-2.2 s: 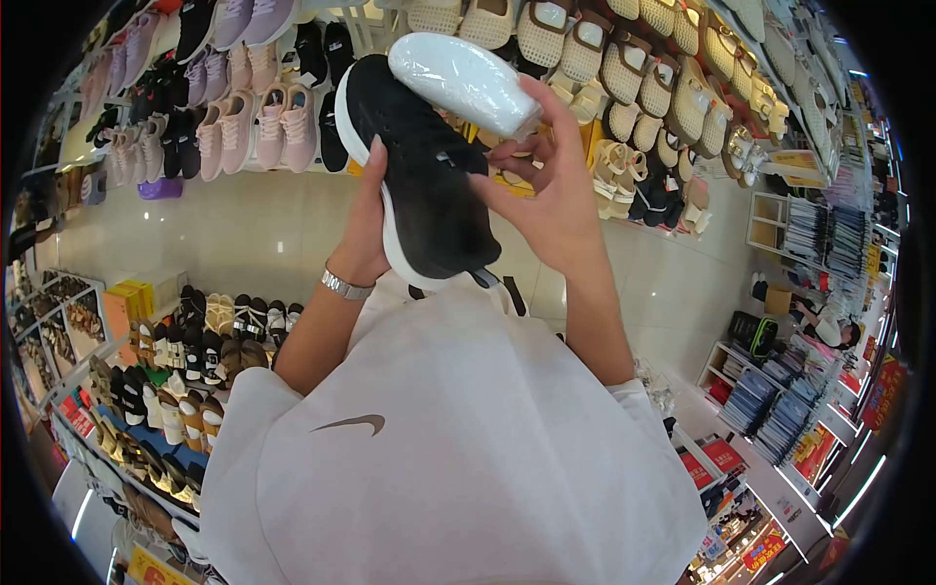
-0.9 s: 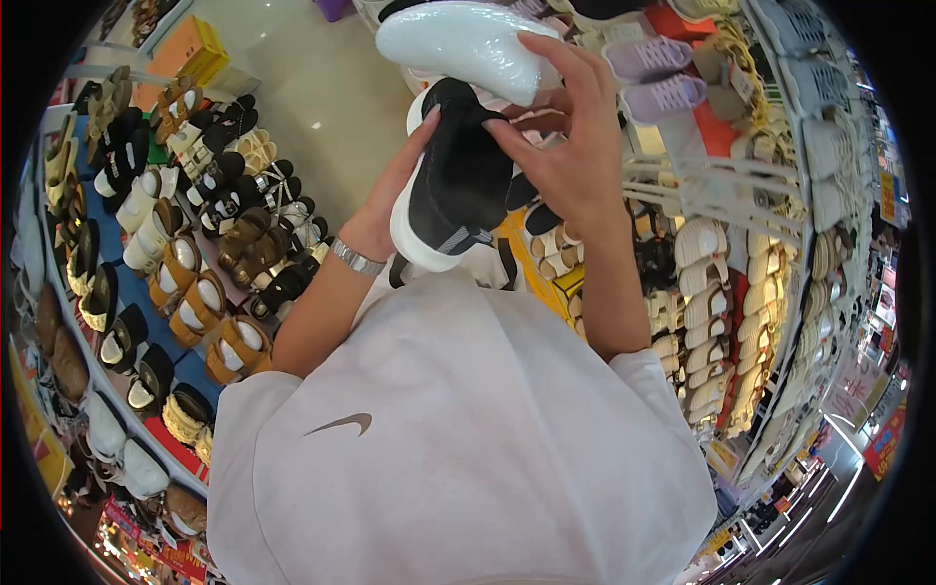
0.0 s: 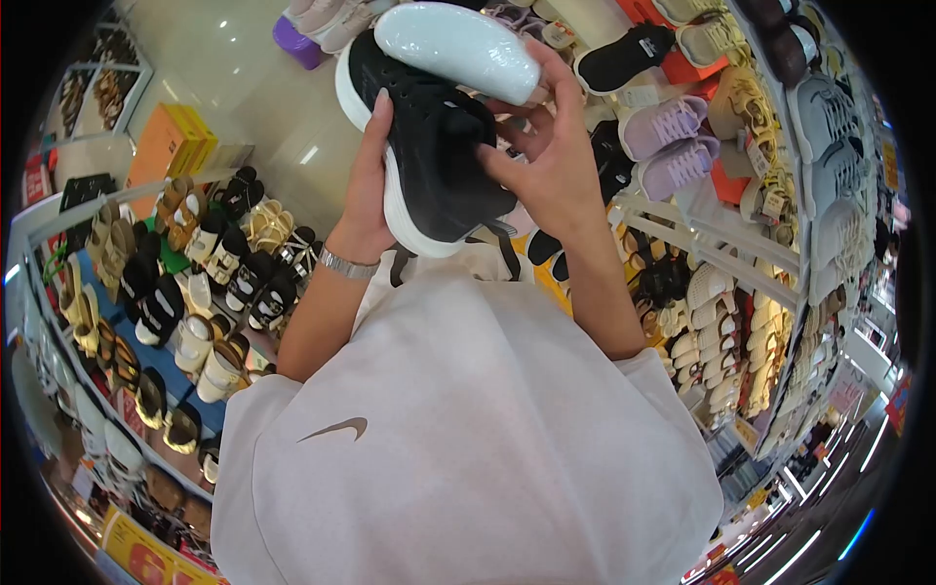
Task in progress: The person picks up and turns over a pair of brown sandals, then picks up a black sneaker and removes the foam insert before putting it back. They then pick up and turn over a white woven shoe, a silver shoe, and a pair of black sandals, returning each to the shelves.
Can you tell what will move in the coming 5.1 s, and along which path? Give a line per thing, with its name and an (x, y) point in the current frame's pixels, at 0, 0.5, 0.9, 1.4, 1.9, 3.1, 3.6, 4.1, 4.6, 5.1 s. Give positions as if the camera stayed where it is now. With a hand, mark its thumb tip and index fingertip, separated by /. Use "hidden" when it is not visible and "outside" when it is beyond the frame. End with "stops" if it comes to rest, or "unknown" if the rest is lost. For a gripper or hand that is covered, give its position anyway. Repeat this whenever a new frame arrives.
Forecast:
black sneaker with white sole: (427, 146) (402, 29) (416, 2) (425, 35) (518, 157) (553, 284) (532, 230) (522, 247) (525, 254) (550, 282)
white plastic-wrapped shoe insert: (458, 51) outside (524, 101) (500, 133) (539, 254) (545, 318) (528, 263) (512, 282) (533, 285) hidden
left hand: (378, 95)/(457, 92) outside outside/(442, 9) (393, 96)/(442, 78) (507, 170)/(540, 177) (564, 260)/(569, 279) (552, 200)/(559, 232) (545, 216)/(550, 245) (553, 225)/(567, 262) (572, 252)/(579, 282)
right hand: (484, 150)/(530, 50) (456, 33)/outside (531, 152)/(591, 123) (464, 144)/(525, 117) (535, 275)/(542, 268) (572, 339)/(584, 341) (555, 287)/(570, 288) (542, 301)/(550, 301) (557, 320)/(578, 308) (574, 319)/(585, 318)

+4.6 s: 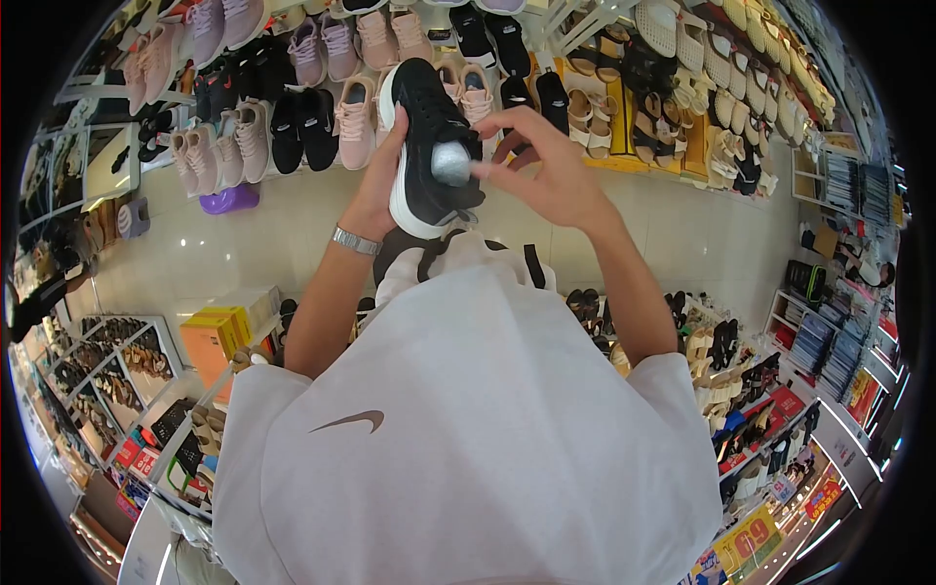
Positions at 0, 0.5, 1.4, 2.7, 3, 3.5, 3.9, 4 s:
black sneaker with white sole: (429, 151) (466, 147) (373, 122) outside outside stops
black sneaker with price tag: outside outside outside outside outside (394, 66) (489, 184) (525, 187)
white foam shoe insert: hidden hidden hidden hidden hidden hidden (500, 180) (545, 182)
left hand: (400, 108)/(458, 118) (439, 107)/(492, 120) (340, 91)/(397, 99) (278, 14)/(287, 13) outside (311, 39)/(336, 58) (491, 126)/(510, 189) (534, 135)/(554, 190)
right hand: (482, 165)/(484, 136) (509, 149)/(506, 138) (399, 105)/(400, 83) outside/(394, 9) outside/(362, 1) (411, 99)/(419, 95) (564, 149)/(552, 144) (594, 169)/(584, 163)

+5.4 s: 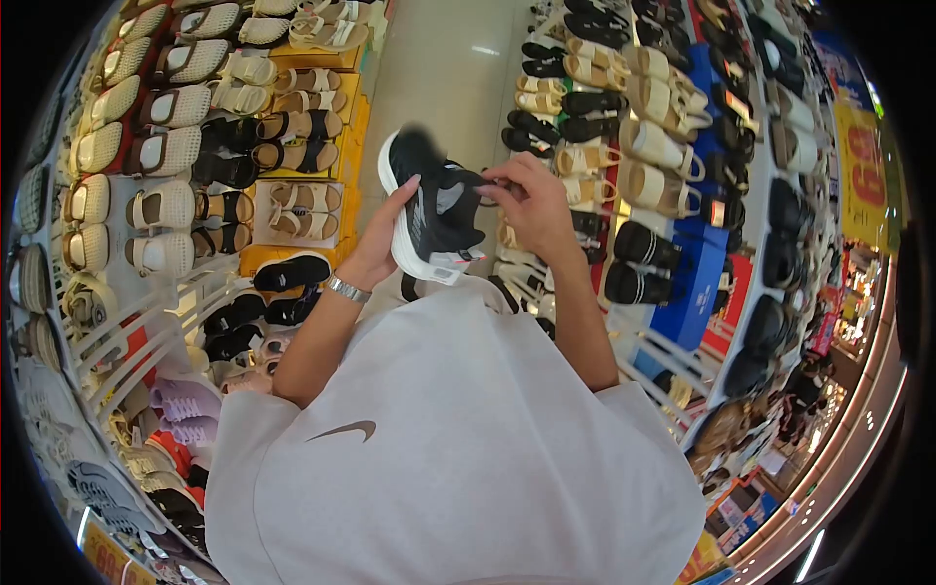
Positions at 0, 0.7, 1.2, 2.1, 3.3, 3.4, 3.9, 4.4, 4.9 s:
black sneaker with price tag: (434, 205) (411, 98) (431, 7) (369, 9) (342, 275) (348, 249) (370, 63) outside outside
white foam shoe insert: (450, 197) (414, 78) outside hidden (348, 154) (360, 136) (387, 8) outside outside
left hand: (415, 180)/(446, 182) (384, 67)/(421, 69) outside outside (328, 314)/(328, 273) (323, 286)/(329, 242) (322, 77)/(350, 33) outside outside
right hand: (487, 195)/(489, 180) (459, 45)/(458, 41) outside outside (346, 107)/(344, 119) (361, 91)/(353, 103) outside outside outside

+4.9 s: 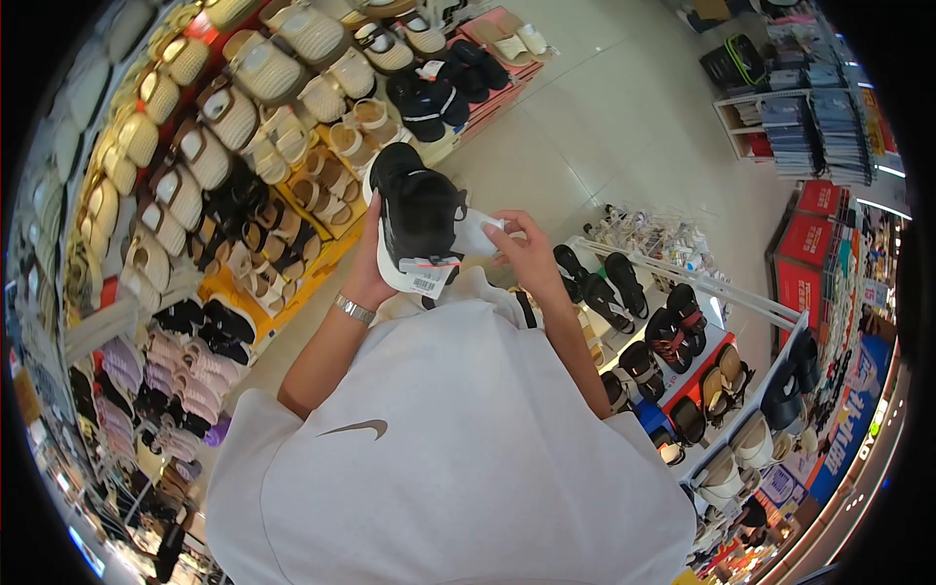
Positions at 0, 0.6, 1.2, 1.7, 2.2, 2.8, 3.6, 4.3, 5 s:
black sneaker with price tag: (415, 219) (487, 89) (447, 88) (357, 193) (313, 309) (229, 407) (217, 484) (184, 494) (153, 445)
white foam shoe insert: (477, 233) (543, 126) (518, 113) (429, 179) (317, 322) (233, 440) (205, 490) hidden hidden
left hand: (378, 190)/(433, 190) (457, 73)/(499, 80) (411, 79)/(453, 68) (305, 192)/(358, 160) (268, 320)/(311, 277) (215, 422)/(226, 391) (213, 490)/(204, 472) (194, 514)/(191, 502) (169, 469)/(161, 453)
right hand: (489, 233)/(491, 222) (548, 62)/(547, 54) (474, 16)/(466, 23) (470, 202)/(426, 152) (338, 343)/(308, 274) (226, 407)/(194, 388) (205, 502)/(204, 500) (176, 489)/(168, 478) (143, 444)/(134, 421)

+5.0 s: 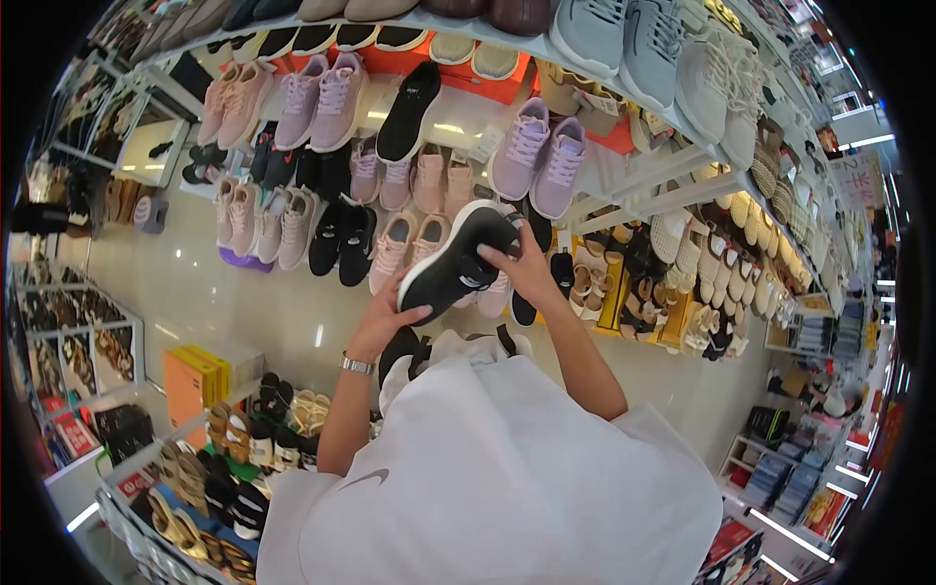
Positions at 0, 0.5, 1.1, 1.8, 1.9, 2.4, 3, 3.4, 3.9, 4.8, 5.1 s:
black sneaker with price tag: (459, 262) (435, 164) (445, 127) stops
white woven shoe with brown strap: (706, 247) (706, 247) (706, 247) (706, 247) (706, 247) (706, 247) (706, 247) (706, 247) (706, 247) (679, 212) (676, 304)
small white shoe insert: hidden hidden hidden hidden hidden (716, 246) (716, 246) (716, 246) (716, 246) (695, 203) (682, 311)
left hand: (428, 311)/(417, 271) (418, 200)/(426, 199) (391, 140)/(392, 147) (378, 255)/(378, 259) (354, 312)/(351, 310) (449, 305)/(441, 302) (551, 351)/(544, 344) (546, 316)/(543, 310) (731, 263)/(726, 261) (722, 246)/(711, 239) (692, 324)/(682, 308)
right hand: (485, 249)/(503, 214) (436, 196)/(452, 189) (434, 165)/(435, 173) (449, 235)/(451, 230) (464, 295)/(468, 291) (561, 445)/(558, 444) (549, 444)/(545, 441) (573, 439)/(570, 438) (717, 313)/(714, 308) (749, 215)/(737, 208) (749, 295)/(738, 271)

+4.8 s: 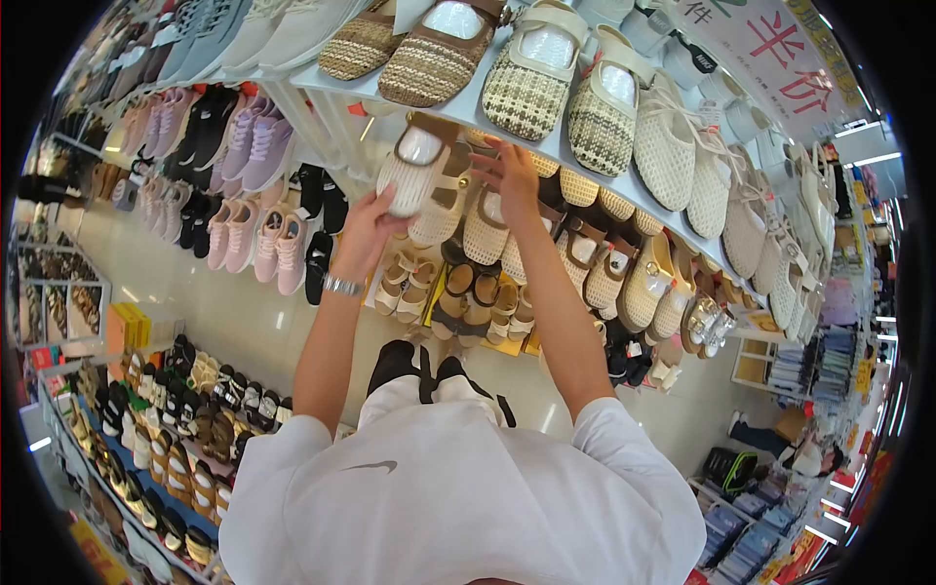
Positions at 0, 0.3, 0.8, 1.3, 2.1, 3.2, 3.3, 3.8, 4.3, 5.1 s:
white woven shoe with brown strap: (417, 165) (389, 284) (312, 340) (236, 368) (179, 403) (121, 339) (121, 329) (112, 308) (121, 302) (113, 261)
small white shoe insert: (420, 146) (361, 288) (311, 334) (263, 362) (243, 311) (176, 249) (178, 249) (158, 260) (150, 276) (128, 239)
left hand: (390, 188)/(403, 185) (305, 294)/(326, 277) (239, 346)/(261, 297) (182, 394)/(184, 346) (134, 417)/(138, 393) (91, 327)/(95, 308) (90, 319)/(96, 300) (83, 302)/(89, 287) (91, 301)/(94, 289) (82, 235)/(92, 224)
right hand: (503, 141)/(493, 138) (447, 264)/(437, 225) (382, 361)/(382, 338) (251, 375)/(247, 382) (204, 315)/(206, 319) (146, 238)/(149, 248) (148, 239)/(153, 247) (128, 253)/(133, 259) (118, 272)/(124, 271) (87, 235)/(101, 231)

